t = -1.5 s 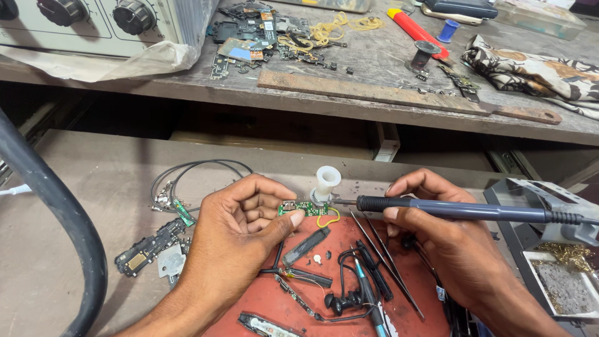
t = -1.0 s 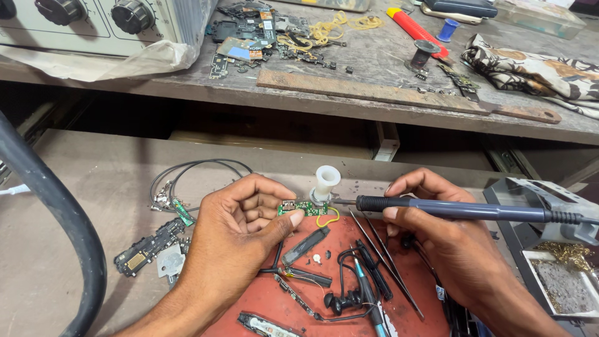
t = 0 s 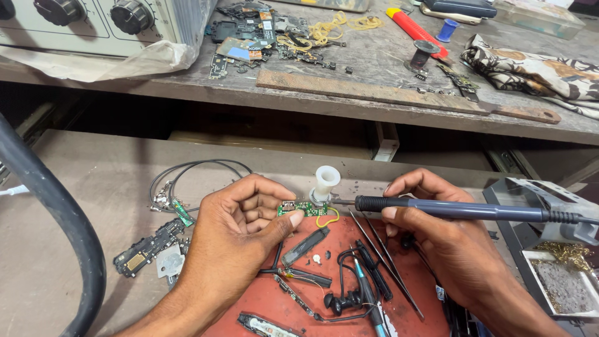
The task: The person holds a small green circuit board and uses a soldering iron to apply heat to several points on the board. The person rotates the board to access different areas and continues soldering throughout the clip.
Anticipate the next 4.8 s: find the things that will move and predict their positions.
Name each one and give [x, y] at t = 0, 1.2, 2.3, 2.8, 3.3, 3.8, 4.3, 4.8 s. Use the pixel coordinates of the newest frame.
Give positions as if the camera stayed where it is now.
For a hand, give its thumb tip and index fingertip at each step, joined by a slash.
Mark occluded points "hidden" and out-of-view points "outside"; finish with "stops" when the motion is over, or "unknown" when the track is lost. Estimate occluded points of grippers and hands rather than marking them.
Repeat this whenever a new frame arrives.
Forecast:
blue soldering iron with black grip: [451, 210] [475, 214] [442, 207] [440, 210] [438, 212] [442, 211] [439, 212] [444, 210]
right hand: [391, 212]/[390, 198] [418, 220]/[420, 196] [403, 220]/[399, 195] [396, 228]/[393, 203] [395, 230]/[393, 207] [398, 230]/[396, 204] [396, 231]/[393, 206] [400, 228]/[399, 203]

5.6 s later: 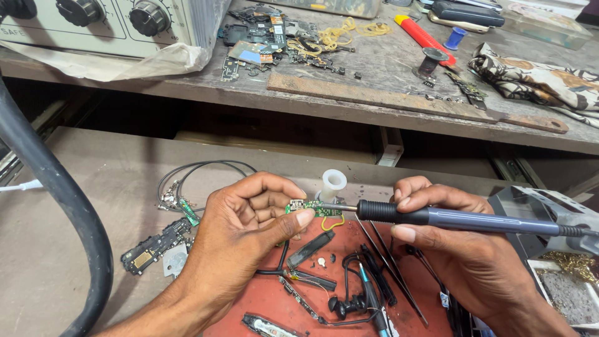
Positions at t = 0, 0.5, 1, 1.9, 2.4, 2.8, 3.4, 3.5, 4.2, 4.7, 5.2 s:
blue soldering iron with black grip: [451, 218] [453, 217] [452, 219] [456, 218] [457, 218] [458, 219] [469, 218] [469, 217] [467, 219] [477, 216] [493, 199]
right hand: [406, 237]/[406, 215] [407, 237]/[407, 215] [406, 239]/[407, 219] [411, 237]/[410, 217] [413, 238]/[412, 216] [415, 239]/[414, 219] [425, 240]/[426, 217] [425, 239]/[429, 216] [422, 239]/[426, 217] [435, 229]/[433, 205] [501, 184]/[444, 173]

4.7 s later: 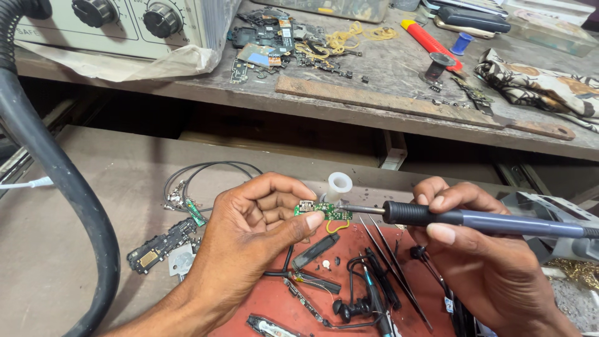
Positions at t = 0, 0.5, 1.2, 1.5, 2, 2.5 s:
small green circuit board: [323, 210] [330, 213] [353, 236] [351, 235] [356, 247] [353, 252]
blue soldering iron with black grip: [485, 221] [500, 204] [473, 218] [467, 218] [446, 231] [439, 239]
left hand: [315, 221]/[315, 201] [321, 226]/[321, 202] [338, 255]/[342, 220] [337, 252]/[340, 223] [344, 262]/[349, 232] [348, 269]/[353, 236]
right hand: [442, 233]/[440, 209] [508, 190]/[450, 178] [443, 220]/[418, 182] [446, 219]/[410, 180] [395, 245]/[398, 214] [383, 256]/[392, 221]

